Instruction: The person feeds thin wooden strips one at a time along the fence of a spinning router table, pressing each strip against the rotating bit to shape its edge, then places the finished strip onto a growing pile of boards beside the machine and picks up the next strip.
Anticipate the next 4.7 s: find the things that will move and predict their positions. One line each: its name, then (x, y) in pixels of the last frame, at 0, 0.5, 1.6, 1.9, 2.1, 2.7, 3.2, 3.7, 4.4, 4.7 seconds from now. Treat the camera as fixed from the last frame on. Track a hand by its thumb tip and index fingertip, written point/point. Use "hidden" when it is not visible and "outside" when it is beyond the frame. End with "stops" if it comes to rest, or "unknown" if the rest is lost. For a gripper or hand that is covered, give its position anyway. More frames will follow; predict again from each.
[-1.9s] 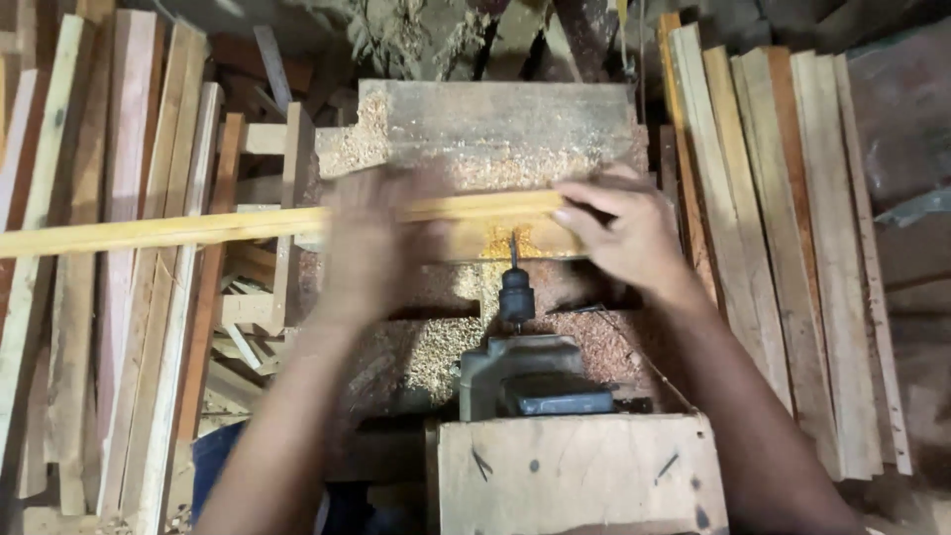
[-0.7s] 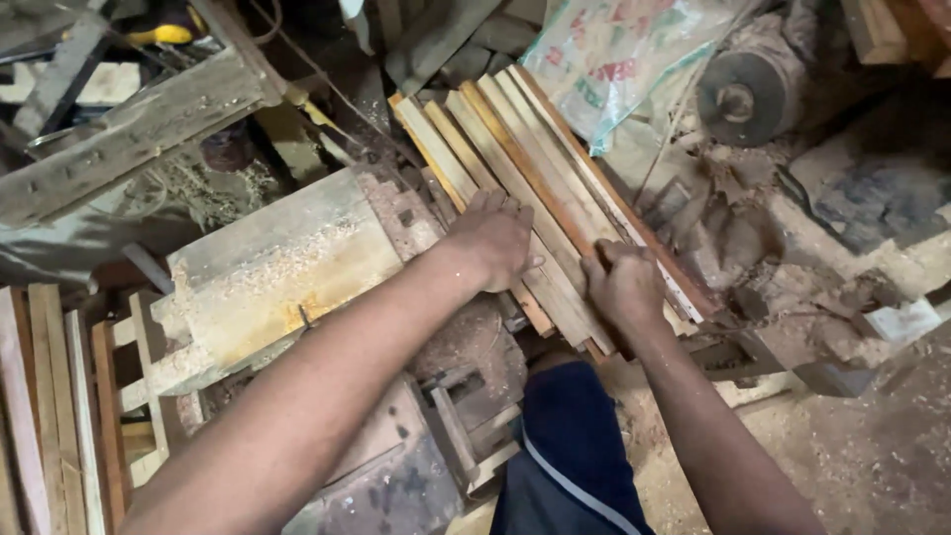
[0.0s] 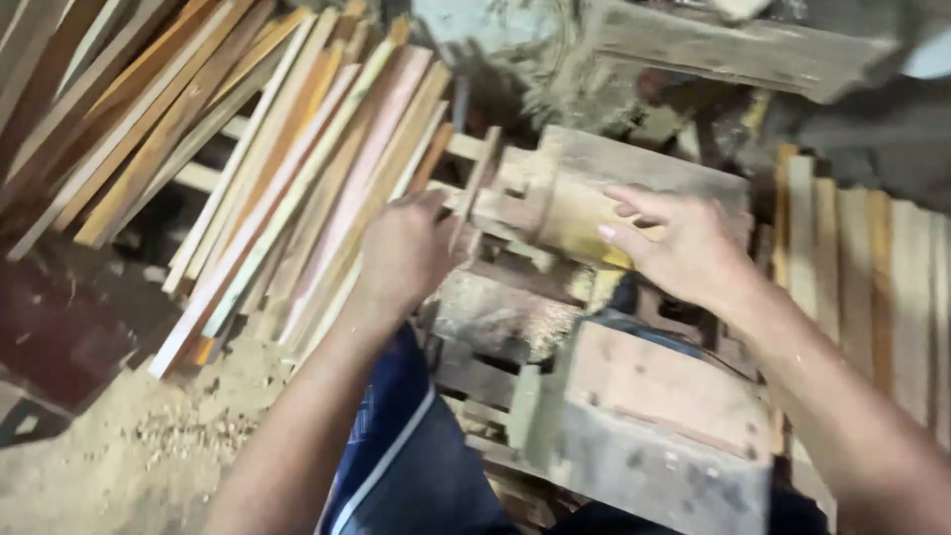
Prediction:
pale cream wooden strip: (369, 205) (372, 202) (614, 188) (723, 254) (756, 268) (809, 282) (808, 288) (794, 286) (770, 277) (762, 276)
left hand: (457, 222)/(444, 205) (344, 272)/(322, 271) (457, 208)/(458, 188) (562, 226)/(570, 215) (595, 239)/(602, 229) (615, 252)/(625, 239) (622, 252)/(628, 244) (613, 253)/(613, 240) (580, 249)/(591, 230) (590, 246)/(597, 233)
right hand: (607, 232)/(599, 187) (396, 244)/(382, 219) (578, 203)/(566, 182) (687, 261)/(688, 238) (680, 272)/(692, 242) (678, 268)/(695, 251) (674, 271)/(691, 254) (660, 263)/(674, 249) (673, 268)/(690, 250) (672, 268)/(689, 253)

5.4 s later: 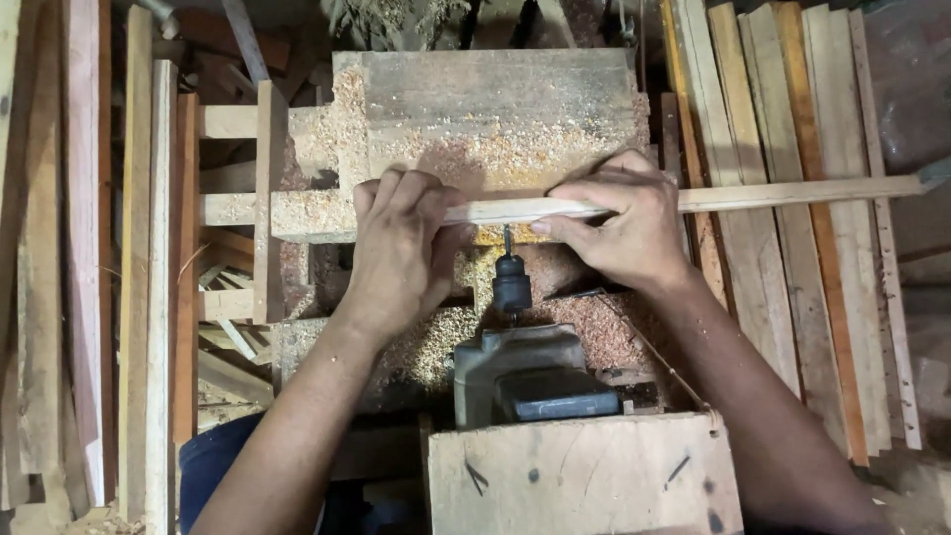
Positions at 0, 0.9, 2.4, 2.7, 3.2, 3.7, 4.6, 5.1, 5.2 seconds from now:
pale cream wooden strip: (661, 201) (630, 194) (585, 194) (584, 199) (556, 198) (553, 208) (530, 203) (500, 203) (499, 214)
left hand: (464, 227)/(460, 212) (436, 227)/(432, 207) (424, 241)/(420, 203) (430, 231)/(426, 208) (464, 221)/(457, 200) (456, 228)/(450, 205) (437, 226)/(440, 206) (460, 224)/(457, 201) (464, 226)/(458, 211)
right hand: (538, 220)/(550, 198) (565, 215)/(579, 186) (561, 218)/(572, 185) (559, 218)/(573, 188) (541, 214)/(553, 191) (535, 221)/(549, 195) (567, 216)/(579, 191) (539, 217)/(552, 191) (537, 226)/(551, 198)

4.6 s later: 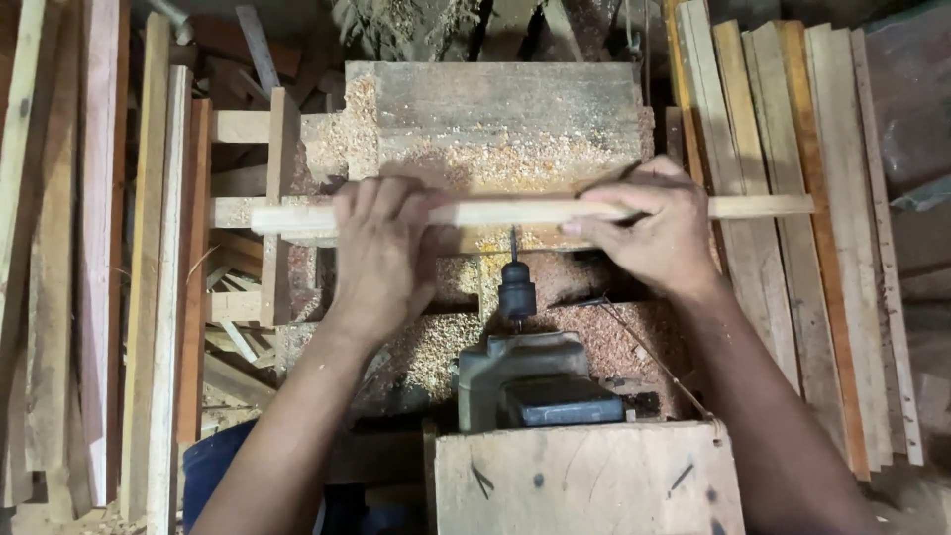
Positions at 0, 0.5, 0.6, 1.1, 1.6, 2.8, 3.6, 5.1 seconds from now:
pale cream wooden strip: (535, 213) (506, 212) (504, 222) (478, 210) (464, 205) (414, 222) (390, 213) (341, 214)
left hand: (443, 233)/(447, 213) (466, 232)/(463, 209) (470, 234)/(464, 219) (436, 239)/(433, 213) (474, 229)/(475, 204) (433, 242)/(433, 220) (469, 234)/(465, 206) (469, 230)/(467, 204)
right hand: (571, 226)/(584, 201) (544, 226)/(557, 200) (542, 235)/(556, 207) (571, 224)/(585, 194) (559, 217)/(572, 189) (561, 229)/(576, 200) (541, 222)/(558, 196) (538, 221)/(547, 191)

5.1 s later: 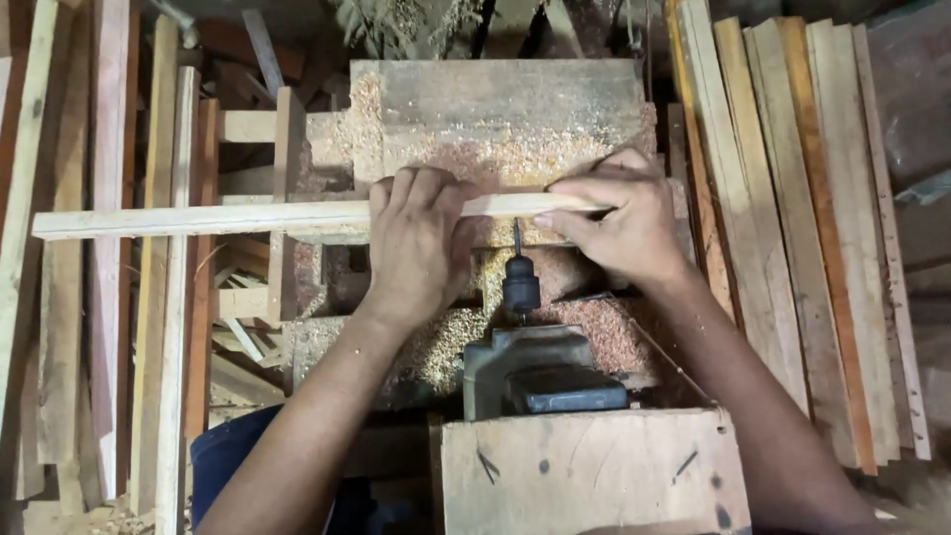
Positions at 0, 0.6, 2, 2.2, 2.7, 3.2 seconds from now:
pale cream wooden strip: (346, 213) (315, 224) (278, 217) (263, 221) (252, 228) (230, 224)
left hand: (473, 227)/(470, 202) (441, 233)/(446, 208) (444, 229)/(445, 202) (478, 228)/(473, 202) (464, 226)/(467, 199) (481, 227)/(477, 203)

